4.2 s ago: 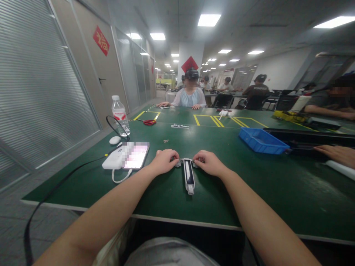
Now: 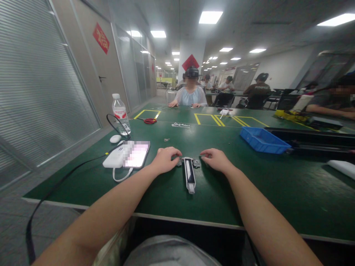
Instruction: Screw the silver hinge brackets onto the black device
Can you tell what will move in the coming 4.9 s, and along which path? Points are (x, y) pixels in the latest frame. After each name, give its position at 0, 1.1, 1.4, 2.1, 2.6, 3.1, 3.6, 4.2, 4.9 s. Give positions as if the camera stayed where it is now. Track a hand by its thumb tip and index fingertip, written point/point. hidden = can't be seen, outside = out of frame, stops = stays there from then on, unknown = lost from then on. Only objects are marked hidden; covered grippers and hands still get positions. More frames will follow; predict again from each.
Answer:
right hand: (204, 158)/(201, 156) (196, 159)/(194, 159) (197, 160)/(194, 160) (197, 163)/(195, 160) (196, 163)/(195, 161) (197, 162)/(195, 159) (198, 161)/(194, 157) (197, 161)/(195, 160) (196, 161)/(195, 160)

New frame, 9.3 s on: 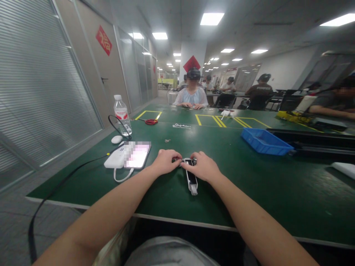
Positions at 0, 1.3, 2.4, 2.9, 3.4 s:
black device with silver frame: (191, 176) (197, 178) (201, 177) (200, 172) (199, 172)
silver hinge bracket: (181, 163) (181, 167) (184, 170) (186, 175) (186, 175)
left hand: (180, 161)/(181, 161) (179, 160)/(181, 160) (185, 166)/(183, 164) (188, 173)/(184, 168) (181, 170)/(186, 169)
right hand: (182, 163)/(191, 161) (187, 165)/(190, 160) (190, 168)/(190, 161) (189, 173)/(187, 163) (185, 174)/(187, 164)

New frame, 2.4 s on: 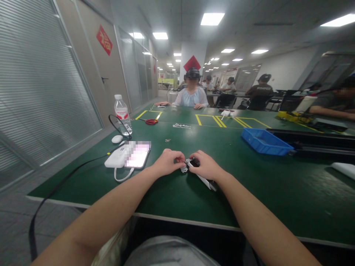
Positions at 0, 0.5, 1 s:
left hand: (185, 166)/(183, 164) (188, 173)/(184, 168) (181, 169)/(186, 168)
right hand: (190, 168)/(190, 160) (189, 173)/(187, 163) (185, 173)/(187, 164)

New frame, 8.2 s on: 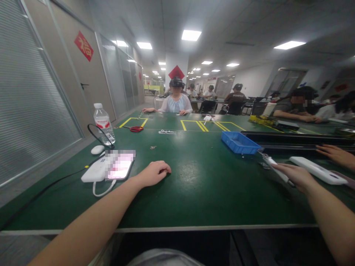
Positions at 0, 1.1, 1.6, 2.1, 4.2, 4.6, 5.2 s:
black device with silver frame: (278, 170) (275, 166) (271, 171) hidden (186, 182) stops
silver hinge bracket: (265, 166) (265, 166) (265, 166) hidden hidden (238, 156) (211, 156)
left hand: (165, 172)/(170, 174) (165, 172)/(170, 174) (165, 172)/(170, 173) (165, 172)/(170, 174) (175, 180)/(182, 170) stops
right hand: (272, 162)/(277, 165) (266, 165)/(271, 161) (266, 166)/(265, 165) unknown

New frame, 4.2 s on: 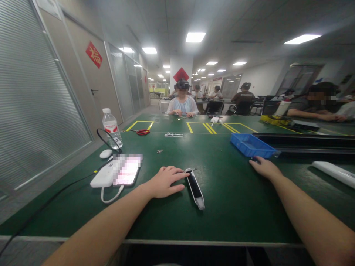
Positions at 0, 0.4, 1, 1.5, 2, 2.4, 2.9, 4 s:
silver hinge bracket: hidden (250, 160) (221, 160) (186, 165) (189, 167) (189, 167) (190, 168) (186, 168)
silver hinge bracket: hidden hidden hidden (186, 159) (189, 162) (190, 161) (195, 165) (195, 167)
left hand: (184, 187)/(190, 176) (184, 187)/(190, 175) (184, 188)/(191, 176) (183, 182)/(187, 175) (177, 173)/(179, 165) (180, 173)/(177, 155) (190, 173)/(195, 161) (186, 172)/(188, 168)

